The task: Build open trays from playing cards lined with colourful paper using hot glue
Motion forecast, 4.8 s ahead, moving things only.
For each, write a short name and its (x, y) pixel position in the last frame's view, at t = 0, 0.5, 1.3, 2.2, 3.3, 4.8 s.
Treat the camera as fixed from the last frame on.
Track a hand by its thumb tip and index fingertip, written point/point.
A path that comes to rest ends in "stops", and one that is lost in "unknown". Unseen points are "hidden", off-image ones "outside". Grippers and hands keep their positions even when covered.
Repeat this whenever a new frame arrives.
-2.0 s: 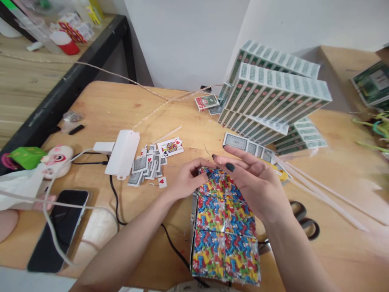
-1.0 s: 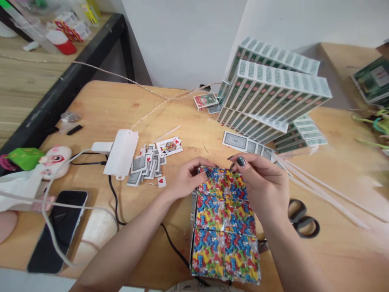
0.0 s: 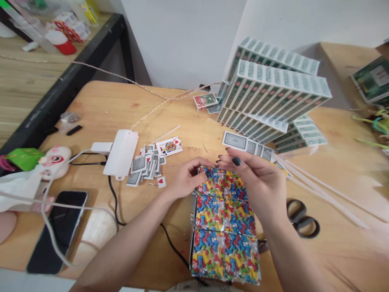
right hand: (235, 160)/(229, 152) (242, 152)/(239, 161) (226, 170)/(215, 165) (213, 185)/(203, 170) (222, 176)/(215, 150) (217, 181)/(203, 168)

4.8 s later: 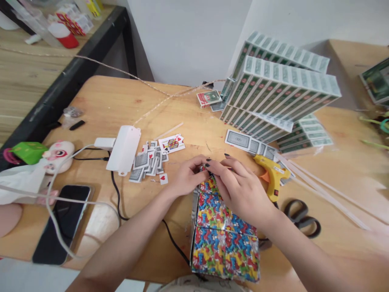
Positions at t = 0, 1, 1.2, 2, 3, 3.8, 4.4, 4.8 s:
right hand: (220, 179)/(206, 166) (222, 174)/(209, 165) (222, 170)/(209, 152) (225, 167)/(217, 148) (215, 173)/(203, 156) (229, 162)/(219, 144) (229, 172)/(219, 153) (223, 181)/(210, 169)

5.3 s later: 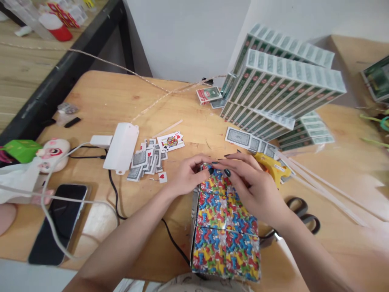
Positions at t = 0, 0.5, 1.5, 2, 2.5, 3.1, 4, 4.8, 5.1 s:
left hand: (212, 173)/(216, 165) (213, 172)/(216, 165) (213, 173)/(209, 151) (212, 174)/(208, 151) (213, 172)/(208, 150) (214, 171)/(208, 150) (191, 160)/(196, 162) (196, 159)/(193, 156) (210, 161)/(205, 164)
right hand: (230, 175)/(216, 167) (236, 175)/(224, 163) (231, 183)/(216, 168) (240, 185)/(230, 165) (252, 180)/(247, 151) (238, 185)/(226, 162) unknown

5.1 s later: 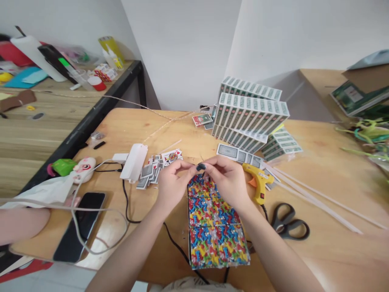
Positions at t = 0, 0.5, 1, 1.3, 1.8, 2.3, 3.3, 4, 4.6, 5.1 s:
playing-card tray with colourful paper: (216, 220) (216, 220) (216, 216) (204, 212) (203, 211) (202, 210) (202, 213) (202, 213) (202, 213) (208, 213)
nine of diamonds playing card: (228, 151) (228, 151) (228, 151) (228, 151) (228, 151) (228, 152) (223, 149) (221, 143) (227, 171) (225, 176)
left hand: (197, 168)/(195, 171) (190, 162)/(190, 164) (195, 171)/(195, 175) (193, 164)/(198, 169) (181, 156)/(184, 159) (220, 155)/(224, 153) (216, 153)/(222, 144) (215, 150)/(214, 146) (214, 172)/(220, 174) (187, 185)/(185, 168)
right hand: (203, 165)/(201, 168) (228, 147)/(229, 160) (225, 173)/(222, 165) (219, 173)/(215, 164) (219, 173)/(214, 167) (219, 173)/(214, 167) (234, 170)/(229, 170) (234, 169)/(234, 178) (225, 167)/(221, 174) (233, 181)/(226, 176)

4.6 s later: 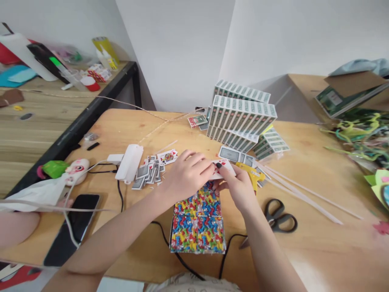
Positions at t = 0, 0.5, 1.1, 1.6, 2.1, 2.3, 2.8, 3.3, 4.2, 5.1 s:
playing-card tray with colourful paper: (198, 211) (203, 210) (204, 197) (209, 200) (210, 200) (205, 189) (202, 168) (205, 178) (214, 184) (213, 185)
nine of diamonds playing card: (220, 169) (219, 174) (232, 149) (238, 152) (240, 153) (238, 151) (247, 147) (253, 155) (236, 152) (234, 152)
left hand: (209, 171)/(214, 172) (183, 183)/(181, 167) (201, 165)/(195, 147) (192, 162)/(192, 143) (193, 164)/(191, 143) (195, 165)/(189, 140) (191, 184)/(184, 138) (195, 203)/(187, 153) (196, 209)/(193, 154) (196, 211)/(191, 148)
right hand: (219, 166)/(215, 173) (227, 179)/(221, 175) (236, 155)/(230, 151) (246, 157)/(239, 149) (251, 157)/(244, 149) (246, 157)/(244, 147) (256, 154)/(249, 147) (259, 160)/(256, 153) (237, 141)/(244, 148) (234, 157)/(236, 155)

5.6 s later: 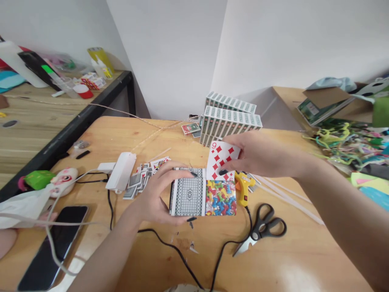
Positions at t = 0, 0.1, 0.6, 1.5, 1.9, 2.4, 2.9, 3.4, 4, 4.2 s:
playing-card tray with colourful paper: (204, 193) (204, 193) (203, 194) (202, 192) (204, 191) (202, 191) (195, 181) (198, 190) (197, 196) (197, 198)
nine of diamonds playing card: (222, 161) (222, 162) (222, 164) (219, 165) (230, 197) (219, 201) (210, 180) (215, 195) (214, 202) (214, 203)
left hand: (187, 215)/(193, 178) (186, 214)/(193, 178) (187, 213)/(193, 180) (186, 210)/(190, 178) (187, 209)/(191, 176) (185, 207)/(189, 175) (196, 195)/(208, 169) (195, 202)/(207, 192) (194, 214)/(203, 216) (194, 219)/(201, 220)
right hand: (222, 167)/(231, 165) (223, 168)/(231, 165) (224, 168)/(230, 168) (225, 164)/(228, 170) (246, 197)/(231, 202) (232, 217)/(219, 211) (220, 204)/(207, 197) (209, 213)/(220, 164) (215, 210)/(217, 186) (216, 211)/(218, 186)

